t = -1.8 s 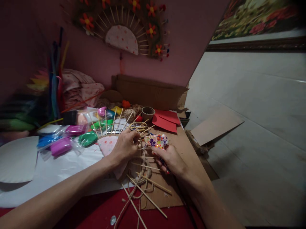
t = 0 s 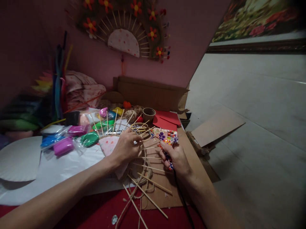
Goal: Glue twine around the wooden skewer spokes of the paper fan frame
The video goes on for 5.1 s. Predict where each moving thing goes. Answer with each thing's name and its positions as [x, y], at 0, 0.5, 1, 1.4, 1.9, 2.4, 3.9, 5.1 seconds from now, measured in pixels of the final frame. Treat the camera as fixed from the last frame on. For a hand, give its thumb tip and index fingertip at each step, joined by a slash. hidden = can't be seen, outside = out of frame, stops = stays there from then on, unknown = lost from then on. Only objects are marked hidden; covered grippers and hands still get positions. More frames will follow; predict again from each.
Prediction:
floral patterned hot glue gun: [169, 138] [170, 138] [170, 138] [170, 138] [170, 138] [164, 136] [150, 130] [149, 131]
left hand: [138, 143]/[144, 143] [135, 138]/[137, 139] [135, 138]/[139, 140] [131, 136]/[136, 136] [133, 134]/[136, 133] [131, 133]/[135, 129] [130, 134]/[135, 134] [131, 134]/[135, 135]
right hand: [160, 142]/[163, 154] [161, 141]/[164, 155] [161, 142]/[164, 156] [161, 142]/[164, 156] [161, 141]/[164, 157] [156, 141]/[160, 151] [143, 136]/[148, 143] [143, 138]/[148, 143]

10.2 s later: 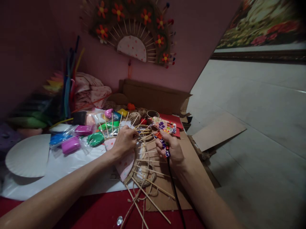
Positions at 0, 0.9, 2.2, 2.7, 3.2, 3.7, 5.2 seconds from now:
floral patterned hot glue gun: [166, 128] [170, 130] [173, 130] [173, 129] [173, 130] [172, 130] [153, 130]
left hand: [135, 136]/[139, 138] [135, 136]/[139, 136] [135, 134]/[139, 137] [135, 135]/[139, 137] [126, 128]/[132, 129] [129, 131]/[136, 132] [131, 133]/[134, 133]
right hand: [162, 131]/[159, 137] [166, 132]/[160, 136] [167, 132]/[164, 135] [167, 132]/[165, 136] [167, 132]/[164, 135] [166, 132]/[165, 137] [145, 137]/[151, 144]

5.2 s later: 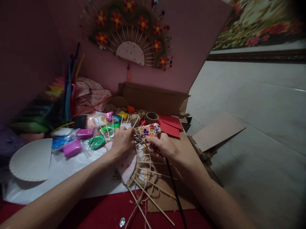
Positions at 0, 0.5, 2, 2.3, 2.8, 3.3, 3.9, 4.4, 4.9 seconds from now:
paper fan frame with wooden skewer spokes: [128, 158] [129, 162] [132, 166] [131, 166] [131, 166] [131, 166] [131, 166] [128, 163] [129, 163]
floral patterned hot glue gun: [153, 132] [155, 131] [156, 133] [156, 133] [156, 133] [157, 133] [167, 129] [180, 149] hidden
jute twine strand: [150, 167] [154, 168] [156, 171] [156, 172] [156, 172] [157, 172] [156, 171] [154, 172] [154, 173]
right hand: [145, 138]/[151, 145] [149, 137]/[152, 144] [151, 139]/[159, 150] [151, 140]/[158, 149] [151, 141]/[158, 149] [152, 140]/[158, 148] [163, 132]/[161, 138] [183, 152]/[180, 145] [154, 142]/[152, 142]

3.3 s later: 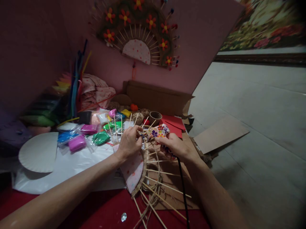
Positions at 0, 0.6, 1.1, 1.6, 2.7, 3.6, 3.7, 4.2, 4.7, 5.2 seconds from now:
paper fan frame with wooden skewer spokes: [134, 163] [133, 163] [131, 160] [132, 161] [132, 162] [132, 162] [132, 162] [132, 162] [132, 162] [130, 158]
floral patterned hot glue gun: [161, 132] [172, 129] [182, 149] hidden [182, 154] stops
jute twine strand: [159, 170] [158, 170] [157, 170] [156, 172] [156, 175] [156, 176] [156, 176] [156, 176] [156, 176] [154, 167]
left hand: [138, 137]/[143, 133] [137, 137]/[142, 133] [135, 135]/[139, 130] [135, 134]/[140, 131] [136, 136]/[140, 131] [136, 136]/[140, 132] [136, 136]/[140, 132] [136, 137]/[140, 132] [136, 137]/[140, 132] [133, 132]/[136, 127]
right hand: [155, 139]/[161, 147] [167, 131]/[165, 137] [185, 153]/[183, 146] [158, 141]/[156, 141] [143, 135]/[144, 135] [143, 135]/[144, 136] [143, 135]/[144, 136] [143, 135]/[144, 136] [144, 136]/[144, 137] [174, 129]/[173, 136]

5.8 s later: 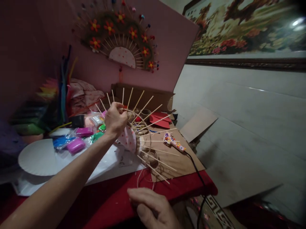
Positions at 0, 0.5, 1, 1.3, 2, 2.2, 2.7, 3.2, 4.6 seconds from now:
paper fan frame with wooden skewer spokes: [129, 133] [144, 125] [136, 111] [132, 120] [132, 122] stops
jute twine strand: [150, 140] [151, 119] [151, 92] [143, 102] [139, 102] [138, 103] [135, 102] [134, 102] [137, 102]
right hand: [137, 208]/[128, 195] [142, 138]/[145, 131] [147, 124]/[143, 123] [142, 133]/[139, 132] [142, 134]/[141, 133] [140, 135]/[140, 135] [141, 137]/[139, 136] [139, 137]/[139, 136] [142, 134]/[140, 135]

